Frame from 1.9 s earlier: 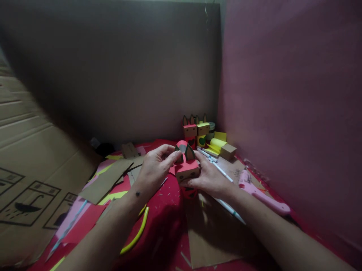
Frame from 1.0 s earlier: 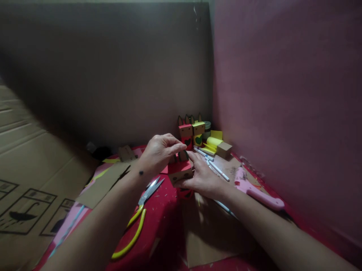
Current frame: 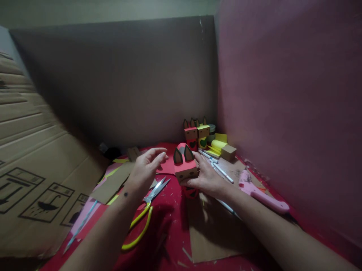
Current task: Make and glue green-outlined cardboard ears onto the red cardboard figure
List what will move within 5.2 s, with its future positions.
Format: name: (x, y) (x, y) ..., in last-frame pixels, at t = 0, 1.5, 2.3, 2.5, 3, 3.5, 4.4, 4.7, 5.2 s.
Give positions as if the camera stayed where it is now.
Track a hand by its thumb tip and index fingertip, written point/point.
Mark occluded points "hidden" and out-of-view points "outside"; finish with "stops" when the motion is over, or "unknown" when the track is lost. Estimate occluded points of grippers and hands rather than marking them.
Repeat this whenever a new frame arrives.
red cardboard animal figure with green-outlined ears: (187, 171) (188, 169) (186, 173) (185, 174) (185, 173) (185, 173) (186, 172) (180, 176) (180, 170)
left hand: (168, 153)/(168, 152) (188, 175)/(178, 152) (179, 166)/(173, 150) (174, 156)/(173, 153) (177, 159)/(177, 161) (177, 160)/(177, 162) (177, 173)/(177, 171) (190, 187)/(189, 184) (186, 185)/(182, 173)
right hand: (181, 183)/(183, 156) (186, 181)/(185, 152) (190, 151)/(188, 150) (188, 151)/(186, 150) (187, 152)/(185, 152) (187, 153)/(186, 153) (189, 168)/(185, 165) (181, 182)/(177, 178) (179, 183)/(175, 177)

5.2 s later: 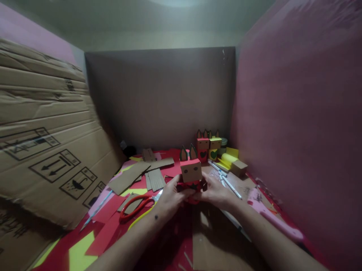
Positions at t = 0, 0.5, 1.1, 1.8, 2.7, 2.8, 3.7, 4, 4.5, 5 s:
red cardboard animal figure with green-outlined ears: (191, 174) (193, 174) (193, 174) (194, 169) (186, 171) (186, 171) (184, 172) (196, 181) (199, 186) (197, 182)
left hand: (195, 189)/(193, 177) (194, 189)/(192, 178) (193, 189)/(191, 176) (191, 184)/(191, 177) (195, 187)/(194, 177) (194, 189)/(194, 177) (190, 187)/(192, 175) (200, 203)/(202, 185) (204, 207)/(204, 187) (203, 204)/(203, 189)
right hand: (189, 186)/(186, 180) (190, 187)/(188, 182) (190, 185)/(186, 179) (193, 179)/(191, 171) (184, 192)/(184, 173) (186, 195)/(185, 174) (264, 211)/(257, 196) (223, 178)/(219, 164) (213, 179)/(208, 175) (235, 185)/(232, 170)

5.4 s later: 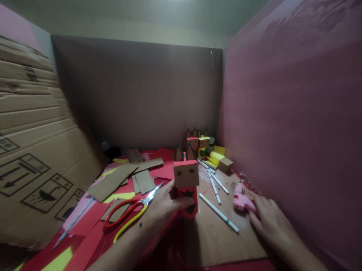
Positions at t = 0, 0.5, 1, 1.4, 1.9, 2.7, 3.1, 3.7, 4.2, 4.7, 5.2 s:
red cardboard animal figure with green-outlined ears: (186, 181) (183, 179) (187, 181) (189, 183) (192, 184) (192, 184) (193, 185) (193, 185) (193, 185) (192, 185) (200, 189)
pink hot glue gun: (245, 202) (254, 194) (254, 200) (254, 210) (253, 208) (253, 207) (254, 207) (254, 209) (257, 198) (249, 208) (275, 224)
left hand: (193, 201)/(192, 187) (191, 196)/(190, 185) (193, 201)/(192, 186) (193, 203)/(193, 186) (195, 205)/(195, 186) (194, 206)/(195, 186) (195, 206)/(195, 187) (194, 206)/(194, 187) (195, 208)/(195, 191) (196, 211)/(197, 197) (201, 217)/(203, 190)
right hand: (251, 209)/(245, 199) (255, 202)/(252, 191) unknown

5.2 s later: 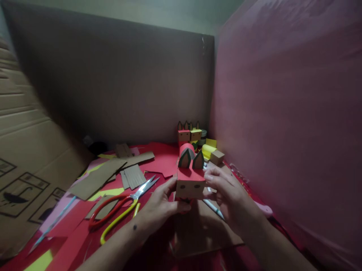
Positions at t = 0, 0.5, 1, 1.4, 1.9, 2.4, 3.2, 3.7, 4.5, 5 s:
red cardboard animal figure with green-outlined ears: (190, 181) (188, 181) (188, 182) (187, 180) (187, 181) (185, 180) (171, 170) (176, 175) (178, 175) (179, 176)
left hand: (191, 207)/(194, 182) (191, 206)/(192, 181) (191, 204)/(192, 189) (189, 203)/(191, 187) (190, 203)/(192, 185) (188, 202)/(191, 184) (179, 188)/(177, 176) (181, 193)/(181, 178) (183, 197)/(185, 181) (182, 197)/(183, 179)
right hand: (204, 173)/(205, 179) (203, 182)/(206, 179) (202, 181)/(203, 178) (200, 180)/(202, 178) (198, 173)/(201, 179) (197, 175)/(199, 179) (193, 165)/(194, 171) (187, 180)/(185, 161) (188, 184)/(193, 159) (188, 183)/(187, 166)

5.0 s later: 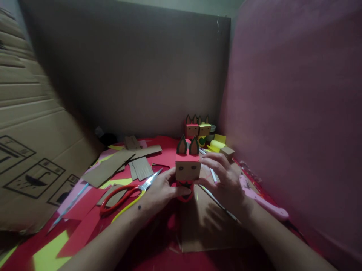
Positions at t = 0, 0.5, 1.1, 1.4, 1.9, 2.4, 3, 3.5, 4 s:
red cardboard animal figure with green-outlined ears: (188, 170) (187, 169) (187, 166) (189, 165) (190, 158) (189, 164) (195, 164) stops
left hand: (191, 191)/(192, 174) (192, 190)/(193, 171) (195, 189)/(189, 171) (200, 195)/(194, 181) (173, 167)/(165, 141) (186, 170)/(177, 158) (194, 175)/(185, 157) (193, 182)/(182, 157) (187, 187)/(186, 168)
right hand: (198, 178)/(198, 160) (195, 179)/(196, 156) (188, 193)/(188, 171) (192, 182)/(196, 161) (209, 167)/(206, 149) (213, 155)/(210, 150) (210, 151)/(206, 147) (211, 154)/(209, 149) (214, 158)/(214, 152)

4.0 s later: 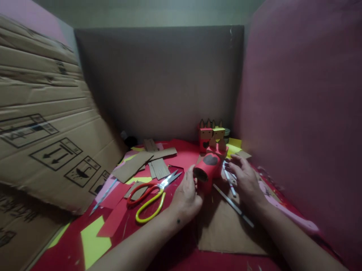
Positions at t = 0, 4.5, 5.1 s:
black ball of yarn: hidden (220, 245) (248, 249)
left hand: (202, 188)/(202, 169) outside/(147, 249) (131, 191)/(132, 202)
right hand: (230, 160)/(229, 155) (235, 245)/(214, 226) (252, 228)/(226, 217)

